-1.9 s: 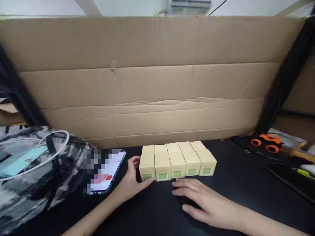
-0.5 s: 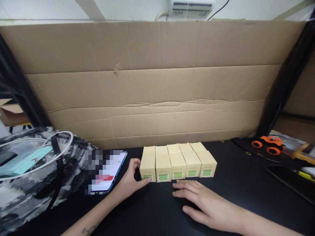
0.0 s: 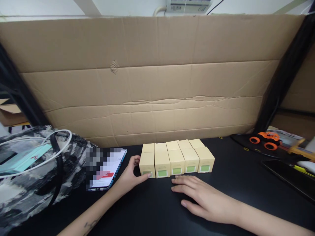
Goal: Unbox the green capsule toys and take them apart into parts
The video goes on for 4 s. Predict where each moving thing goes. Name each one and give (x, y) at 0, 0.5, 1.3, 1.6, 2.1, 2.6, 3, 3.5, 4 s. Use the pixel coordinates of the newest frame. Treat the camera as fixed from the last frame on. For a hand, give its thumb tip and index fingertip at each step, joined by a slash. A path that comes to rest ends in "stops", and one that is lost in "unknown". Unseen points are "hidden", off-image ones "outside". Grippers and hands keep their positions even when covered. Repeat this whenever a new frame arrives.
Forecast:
small tan carton with green label: (147, 165) (147, 165) (147, 165) (147, 165) (147, 165) (147, 165) (146, 167) (169, 205) (166, 206)
left hand: (149, 173)/(143, 160) (149, 173)/(143, 161) (149, 174)/(144, 161) (149, 174)/(144, 161) (149, 174)/(144, 161) (149, 174)/(144, 161) (148, 175)/(141, 162) (166, 218)/(173, 191) (161, 215)/(165, 190)
right hand: (184, 205)/(171, 192) (184, 205)/(171, 192) (186, 215)/(177, 204) (186, 209)/(177, 204) (183, 202)/(174, 190) (184, 202)/(174, 184) (185, 202)/(174, 186) (189, 227)/(175, 188) (197, 225)/(192, 225)

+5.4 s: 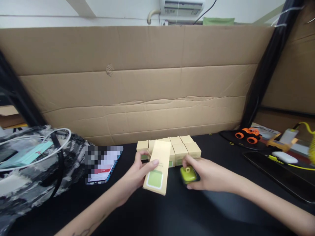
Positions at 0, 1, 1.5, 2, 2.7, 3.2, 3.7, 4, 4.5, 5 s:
small tan carton with green label: (157, 170) (157, 181) (201, 133) (205, 144) stops
small tan carton with green label: (171, 158) (171, 158) (171, 158) (154, 160) (152, 173) (146, 195) (145, 164) (145, 149) (156, 169) (158, 183)
green capsule toy: (188, 176) (181, 178) stops
green capsule toy: hidden hidden hidden hidden hidden hidden (153, 182) (164, 182) (160, 186) (160, 186)
left hand: (156, 159)/(151, 155) (155, 167)/(150, 172) (155, 171)/(150, 164) (152, 168)/(152, 156) (155, 181)/(153, 163) (152, 176)/(150, 163) unknown
right hand: (190, 185)/(186, 169) (176, 222)/(165, 213) (213, 140)/(210, 141) unknown

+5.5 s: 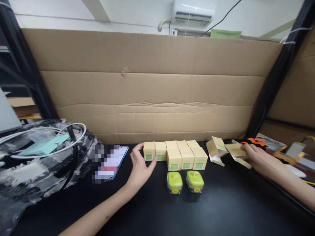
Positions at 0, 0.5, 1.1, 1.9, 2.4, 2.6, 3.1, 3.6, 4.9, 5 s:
small tan carton with green label: (149, 151) (148, 150) (163, 163) (154, 164) (148, 157) (135, 153) (155, 139) (168, 145) (229, 146) (225, 144)
green capsule toy: hidden hidden hidden hidden hidden (157, 158) (156, 184) stops
left hand: (154, 158)/(145, 146) (151, 154)/(145, 143) (160, 171)/(165, 154) (159, 153)/(153, 153) (157, 141)/(153, 145) (145, 139)/(147, 145) (158, 135)/(148, 134) (166, 142)/(165, 142) (158, 157)/(151, 139) (160, 158)/(152, 141)
right hand: (250, 157)/(240, 151) (195, 154)/(186, 144) (169, 171)/(165, 159) (162, 152)/(158, 157) (156, 152)/(142, 162) (157, 151)/(153, 148) (158, 183)/(159, 169) (179, 156)/(176, 157) (242, 149)/(231, 146) (246, 152)/(231, 147)

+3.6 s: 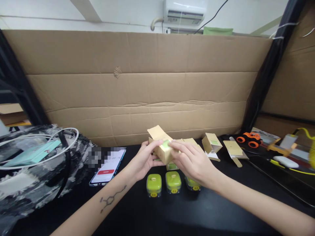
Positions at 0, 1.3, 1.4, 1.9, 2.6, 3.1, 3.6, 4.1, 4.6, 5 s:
small tan carton with green label: (162, 146) (225, 142) (221, 141) stops
small tan carton with green label: (158, 151) (158, 151) (158, 151) (154, 145) (164, 154) (161, 154) (161, 166) (162, 162) (144, 138) (148, 130)
green capsule toy: hidden hidden hidden hidden hidden hidden hidden hidden (172, 148) (159, 166)
left hand: (163, 142)/(162, 142) (156, 158)/(148, 140) (157, 159)/(150, 141) (158, 152)/(155, 139) (169, 163)/(169, 141) (166, 161)/(164, 146) (170, 157)/(160, 145) (171, 147)/(167, 159) (149, 124)/(154, 134) (149, 126)/(142, 126)
right hand: (176, 156)/(173, 157) (238, 144)/(227, 142) (241, 147)/(227, 143) (170, 156)/(161, 139) (170, 163)/(166, 146) (174, 152)/(177, 152) (172, 152)/(169, 155) (171, 148)/(160, 154) (170, 145)/(168, 142) (157, 174)/(154, 158)

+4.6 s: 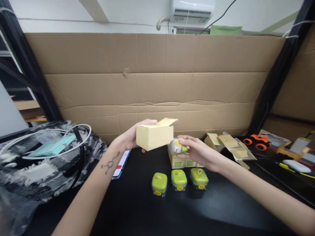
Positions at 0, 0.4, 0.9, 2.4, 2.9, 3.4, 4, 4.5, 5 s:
small tan carton with green label: (155, 135) (157, 128) (174, 137) (242, 142) stops
small tan carton with green label: (177, 161) (177, 161) (177, 161) (177, 161) (177, 161) (177, 161) (177, 161) (177, 161) (181, 152)
green capsule toy: (199, 178) (199, 178) (199, 178) (199, 178) (193, 176) (183, 182) (186, 174) (196, 173) (196, 173)
green capsule toy: (179, 180) (179, 180) (179, 180) (179, 180) (180, 178) (170, 183) (174, 173) (182, 171) (182, 171)
green capsule toy: (159, 184) (159, 184) (159, 184) (160, 183) (149, 169) (149, 173) (150, 171) (158, 171) (155, 172)
green capsule toy: (179, 146) (165, 164) (166, 164) (166, 164) (166, 164) (166, 163) (161, 173) (168, 172) (170, 171)
left hand: (157, 122)/(161, 132) (156, 124)/(149, 125) (174, 130)/(174, 134) (162, 196)/(161, 175) (157, 181)/(163, 155) (166, 172)/(163, 160) (161, 182)/(158, 169) (170, 184)/(165, 166) (178, 149)/(176, 139)
right hand: (177, 143)/(174, 140) (163, 171)/(160, 156) (184, 147)/(175, 140) (219, 161)/(209, 149) (187, 198)/(176, 165) (173, 200)/(167, 174) (177, 179)/(173, 165) (181, 157)/(177, 148) (181, 161)/(179, 151)

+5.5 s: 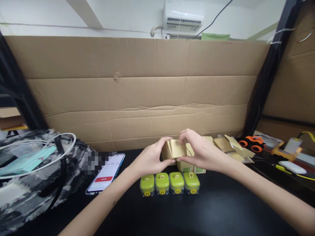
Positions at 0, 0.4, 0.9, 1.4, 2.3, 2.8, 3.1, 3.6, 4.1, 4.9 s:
small tan carton with green label: (174, 149) (170, 150) (165, 164) (170, 165) (162, 165) (149, 141) (143, 131) (153, 145) (168, 146) (173, 148)
green capsule toy: hidden hidden hidden hidden hidden (170, 172) (202, 148) (231, 171) stops
left hand: (174, 161)/(173, 140) (169, 158)/(166, 141) (168, 151)/(162, 153) (170, 159)/(173, 150) (165, 152)/(162, 155) unknown
right hand: (180, 154)/(182, 147) (179, 152)/(175, 149) (171, 156)/(162, 153) (170, 155)/(163, 150) (170, 163)/(162, 159) (165, 160)/(156, 170) (199, 159)/(196, 140) (227, 176)/(223, 158) (178, 158)/(167, 148) (186, 157)/(176, 147)

